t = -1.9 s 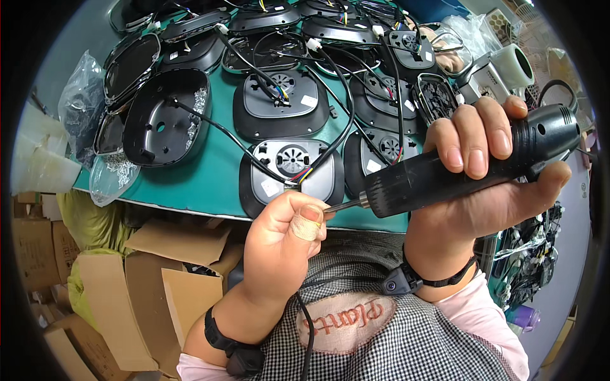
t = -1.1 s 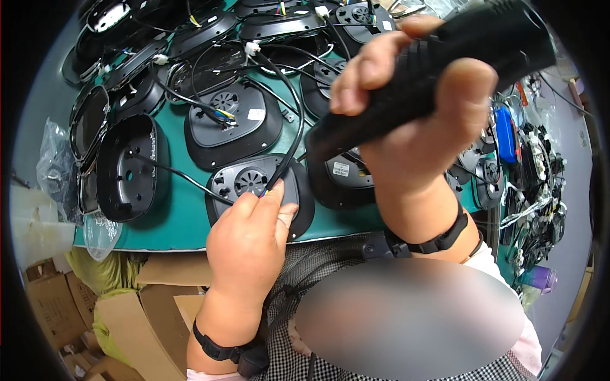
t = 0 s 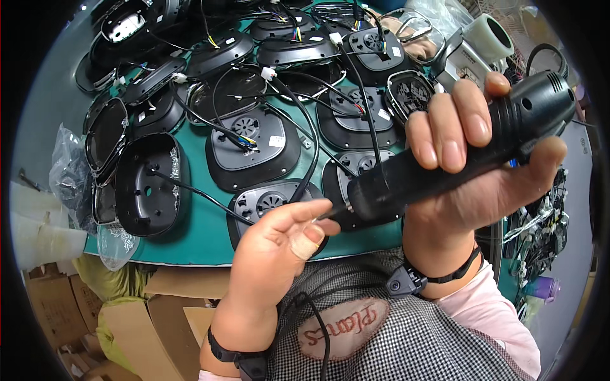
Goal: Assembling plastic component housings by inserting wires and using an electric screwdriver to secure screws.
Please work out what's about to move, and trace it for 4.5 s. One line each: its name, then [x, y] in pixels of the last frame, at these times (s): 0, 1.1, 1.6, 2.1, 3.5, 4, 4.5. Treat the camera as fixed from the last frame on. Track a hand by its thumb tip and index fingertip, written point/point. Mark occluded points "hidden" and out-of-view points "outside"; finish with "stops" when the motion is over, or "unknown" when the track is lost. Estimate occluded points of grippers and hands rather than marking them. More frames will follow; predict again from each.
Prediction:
black electric screwdriver: [462, 152] [441, 118] [391, 94] [360, 84] [385, 186] [386, 189] [353, 166]
left hand: [318, 229]/[319, 207] [288, 236]/[278, 216] [287, 236]/[277, 217] [289, 235]/[277, 216] [265, 257]/[276, 245] [259, 249]/[272, 253] [247, 244]/[252, 220]
right hand: [565, 164]/[495, 62] [506, 130]/[422, 58] [329, 151]/[326, 69] [286, 175]/[292, 93] [553, 184]/[392, 64] [553, 184]/[413, 72] [561, 152]/[349, 13]

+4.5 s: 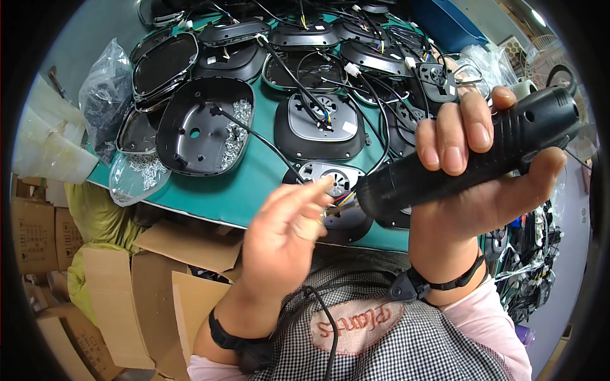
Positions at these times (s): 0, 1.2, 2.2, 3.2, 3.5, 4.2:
black electric screwdriver: [469, 154] [335, 62] [489, 137] [495, 152] [495, 155] [505, 182]
left hand: [320, 207]/[328, 187] [324, 217]/[316, 193] [160, 172]/[152, 166] [104, 158]/[111, 156] [106, 157]/[110, 157] [322, 211]/[328, 200]
right hand: [564, 170]/[500, 78] [255, 136]/[272, 73] [554, 156]/[509, 94] [547, 170]/[499, 112] [555, 169]/[506, 109] [577, 214]/[542, 131]

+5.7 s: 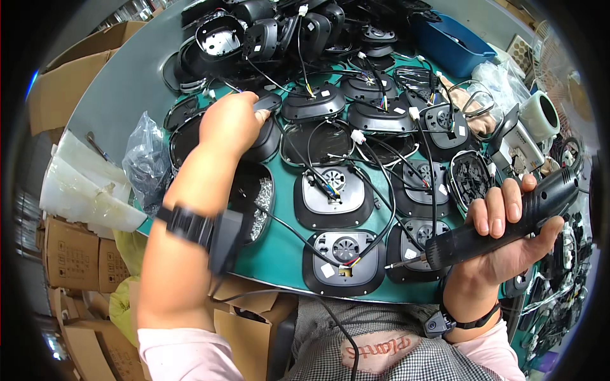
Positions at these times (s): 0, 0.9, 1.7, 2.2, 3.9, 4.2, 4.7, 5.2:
black electric screwdriver: [503, 219] [503, 230] [475, 253] [315, 267] [255, 277] [265, 274] [241, 285] [249, 269]
black and gray plastic housing with wires: [259, 103] [225, 188] [263, 238] [267, 240] [271, 238] [261, 244] stops
left hand: [264, 115]/[252, 101] [193, 220]/[192, 180] [263, 275]/[260, 244] [282, 275]/[263, 247] [283, 279]/[264, 249] [262, 279]/[263, 257] [215, 288]/[273, 269] [253, 293]/[266, 287]
right hand: [562, 225]/[531, 167] [564, 234]/[533, 178] [552, 260]/[511, 198] [380, 315]/[303, 220] [269, 335]/[244, 250] [279, 345]/[242, 235] [288, 352]/[204, 263] [265, 309]/[210, 230]

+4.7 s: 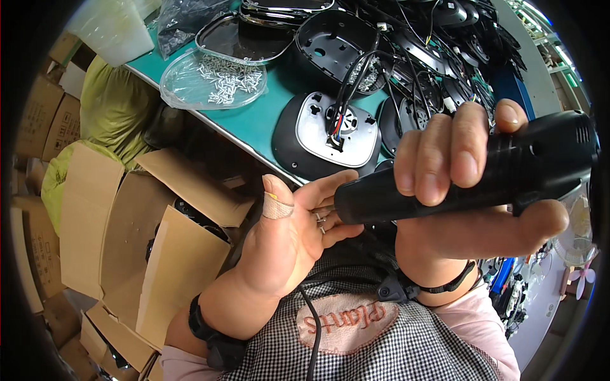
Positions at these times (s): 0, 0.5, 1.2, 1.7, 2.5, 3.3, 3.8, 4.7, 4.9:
black electric screwdriver: [467, 173] [471, 158] [457, 142] [467, 147] [464, 157] [487, 162] [390, 133] [361, 120] [368, 97]
left hand: [260, 166]/[352, 174] [306, 196]/[322, 195] [300, 183]/[322, 177] [296, 178]/[312, 174] [323, 181]/[329, 186] [323, 214]/[310, 169] [337, 216]/[325, 185] [335, 215]/[329, 191] [333, 212]/[330, 179]
right hand: [539, 266]/[517, 120] [569, 208]/[518, 93] [558, 180]/[496, 80] [567, 183]/[521, 89] [534, 165]/[514, 114] [579, 216]/[537, 101] [419, 320]/[388, 70] [410, 243]/[360, 55] [446, 236]/[371, 45]

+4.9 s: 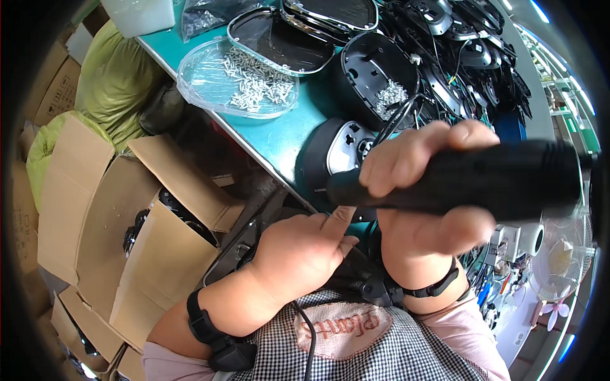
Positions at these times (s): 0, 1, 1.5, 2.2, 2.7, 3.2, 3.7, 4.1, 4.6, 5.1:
black electric screwdriver: [457, 184] [503, 211] [511, 210] [527, 179] [523, 168] [505, 148] [515, 159] [527, 220] [515, 227] [516, 223]
black and gray plastic housing with wires: [338, 157] [338, 157] [338, 157] [346, 169] [348, 168] [348, 168] [358, 169] [375, 172] stops
small silver screws: hidden [367, 221] hidden hidden hidden hidden hidden hidden [378, 240] hidden
left hand: [346, 241]/[348, 209] [344, 189]/[372, 186] [379, 219]/[376, 222] [340, 198]/[343, 163] [336, 195]/[342, 164] [333, 191]/[338, 165] [336, 187]/[341, 163] [311, 143]/[383, 166] [328, 175]/[396, 179] [374, 229]/[371, 231]
right hand: [484, 304]/[472, 132] [560, 251]/[544, 170] [564, 240]/[549, 175] [551, 196]/[530, 138] [511, 182]/[513, 142] [464, 144]/[484, 115] [496, 152]/[491, 123] [569, 263]/[569, 195] [555, 254]/[543, 189] [561, 245]/[549, 187]

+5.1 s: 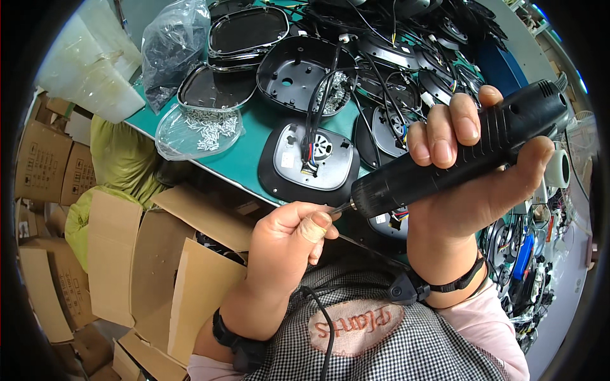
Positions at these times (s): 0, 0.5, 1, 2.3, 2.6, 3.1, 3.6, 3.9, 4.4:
black electric screwdriver: [462, 150] [459, 113] [356, 25] [289, 36] [303, 38] [331, 37] [522, 132] [537, 217] [538, 249]
black and gray plastic housing with wires: [309, 164] [309, 164] [318, 170] [312, 174] [310, 176] [318, 176] [320, 167] [325, 164] [327, 165]
left hand: [318, 211]/[325, 214] [306, 181]/[285, 143] [321, 207]/[307, 166] [321, 210]/[308, 169] [321, 210]/[307, 168] [322, 228]/[308, 168] [328, 212]/[307, 157] [307, 210]/[298, 155] [298, 212]/[301, 163]
right hand: [552, 153]/[484, 82] [565, 111]/[476, 29] [385, 4]/outside [264, 122]/[261, 49] [253, 93]/[267, 54] [263, 85]/[284, 58] unknown

